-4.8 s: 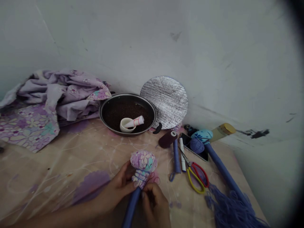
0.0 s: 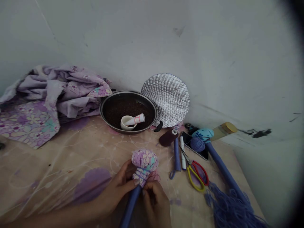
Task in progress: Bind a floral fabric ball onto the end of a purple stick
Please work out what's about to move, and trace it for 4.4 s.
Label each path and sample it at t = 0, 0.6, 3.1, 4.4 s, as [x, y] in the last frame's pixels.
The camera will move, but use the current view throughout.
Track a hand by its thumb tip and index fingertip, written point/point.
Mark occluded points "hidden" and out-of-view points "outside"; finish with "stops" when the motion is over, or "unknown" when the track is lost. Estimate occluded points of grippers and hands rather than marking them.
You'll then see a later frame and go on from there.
left hand: [140, 178]/[139, 160] [139, 177]/[138, 159] [146, 184]/[149, 180] [146, 183]/[149, 179]
right hand: [146, 190]/[143, 193] [147, 188]/[142, 193] [149, 192]/[144, 199] unknown

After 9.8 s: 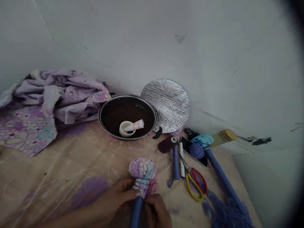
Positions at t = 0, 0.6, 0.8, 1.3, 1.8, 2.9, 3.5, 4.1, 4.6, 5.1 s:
right hand: [147, 203]/[143, 208] [148, 200]/[143, 205] [148, 200]/[143, 205] [148, 200]/[143, 206] [146, 199]/[144, 199] [147, 201]/[143, 207] stops

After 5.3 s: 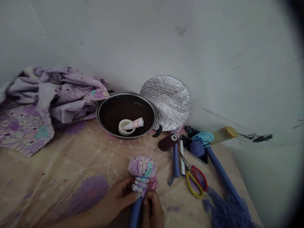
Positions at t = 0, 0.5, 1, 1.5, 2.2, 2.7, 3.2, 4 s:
purple stick with floral fabric ball: [141, 186] [141, 186] [140, 187] [140, 188] [139, 191] [139, 192] [140, 191] [139, 188]
needle with pink thread: hidden [144, 198] [154, 197] [144, 191] hidden hidden [148, 175] [185, 201]
left hand: [143, 194]/[147, 182] [143, 195]/[147, 183] [139, 184]/[144, 181] [141, 186]/[146, 184] [142, 190]/[144, 194] [142, 191]/[143, 194] [141, 188]/[144, 189] [138, 182]/[144, 183]
right hand: [146, 198]/[143, 205] [148, 200]/[145, 201] [158, 199]/[154, 202] [149, 195]/[144, 198] [147, 188]/[142, 192] [147, 194]/[142, 198] [151, 174]/[148, 180] [217, 191]/[212, 195]

